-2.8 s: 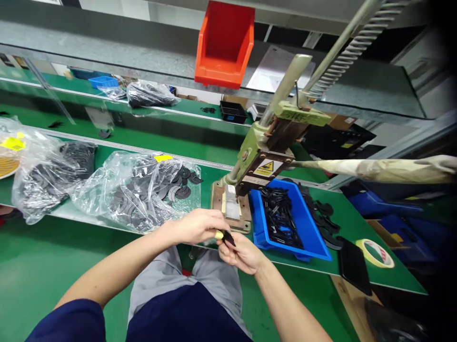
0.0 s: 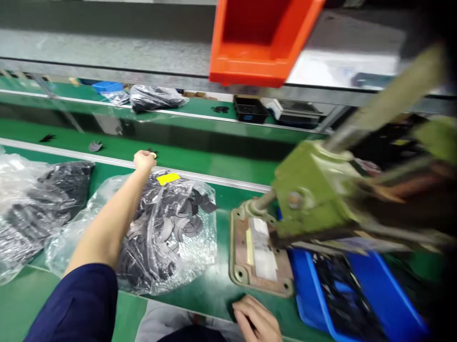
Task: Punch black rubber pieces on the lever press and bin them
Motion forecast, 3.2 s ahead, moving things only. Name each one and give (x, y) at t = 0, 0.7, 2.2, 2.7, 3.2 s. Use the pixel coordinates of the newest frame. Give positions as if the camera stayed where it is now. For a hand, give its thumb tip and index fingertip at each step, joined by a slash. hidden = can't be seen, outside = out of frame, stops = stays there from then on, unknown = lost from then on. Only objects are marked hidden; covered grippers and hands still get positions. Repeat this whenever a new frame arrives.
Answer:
left hand: (154, 157)/(153, 156) (239, 285)/(231, 268) outside outside outside

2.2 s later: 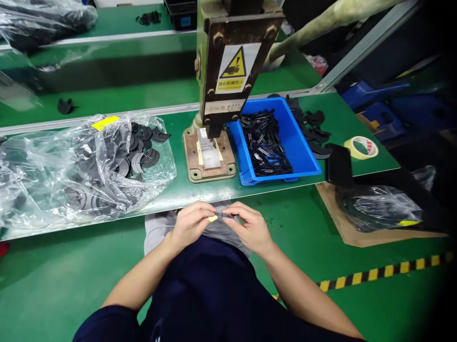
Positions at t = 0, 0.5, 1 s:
thin black strip: (224, 216) (224, 215) (229, 223)
left hand: (213, 218)/(218, 217) (216, 219)/(223, 218) (219, 224)/(230, 221)

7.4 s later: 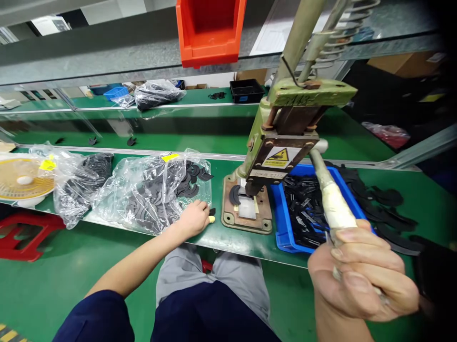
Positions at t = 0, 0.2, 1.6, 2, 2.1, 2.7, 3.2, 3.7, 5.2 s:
black curved rubber piece: (234, 195) (234, 195) (239, 197) (238, 198) (238, 198) (237, 198) (232, 203) (237, 243) (241, 265)
tape-wrapped press lever: (336, 206) (337, 207) (331, 206) (331, 207) (331, 208) (355, 199) (408, 148) stops
small black rubber scrap: (212, 212) (218, 232) hidden hidden hidden hidden hidden hidden hidden
left hand: (211, 218)/(206, 215) (215, 239)/(215, 230) (241, 196)/(236, 189) unknown

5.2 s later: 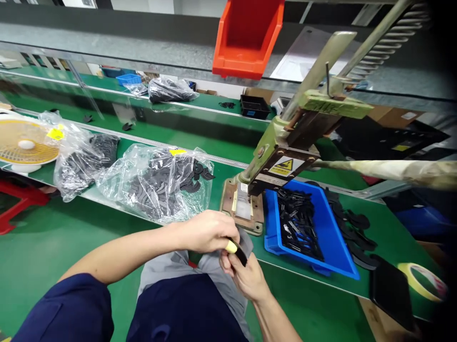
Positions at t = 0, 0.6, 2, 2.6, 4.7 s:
black curved rubber piece: (238, 252) (230, 225) (214, 195) (216, 196) (174, 134)
left hand: (236, 245)/(233, 249) (225, 230)/(219, 227) (204, 195)/(212, 197) (210, 201)/(209, 202) unknown
right hand: (230, 250)/(223, 258) (233, 237)/(230, 232) (219, 201)/(218, 199) (215, 201)/(215, 199) unknown

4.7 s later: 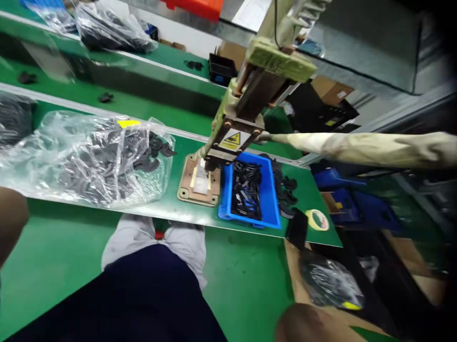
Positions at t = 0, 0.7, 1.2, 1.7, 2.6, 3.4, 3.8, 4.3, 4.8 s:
thin black strip: hidden hidden hidden hidden (182, 224) (190, 186) (199, 170) (201, 171) hidden
tape-wrapped press lever: (350, 147) (350, 147) (350, 147) (350, 147) (350, 147) (350, 147) (350, 147) (350, 147) (298, 167)

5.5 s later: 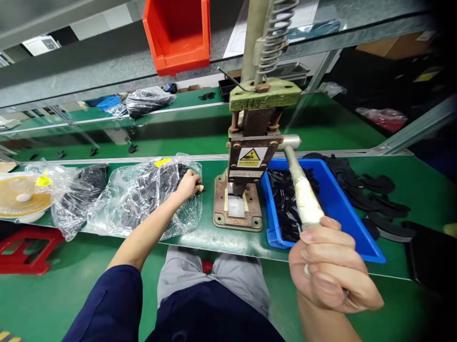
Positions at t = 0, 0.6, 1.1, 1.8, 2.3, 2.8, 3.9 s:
black curved rubber piece: hidden (203, 199) (207, 190) (226, 199) (225, 199) (225, 198) (221, 193)
left hand: (198, 186)/(200, 183) (197, 196)/(196, 193) (212, 196)/(207, 192) (234, 195)/(224, 194) unknown

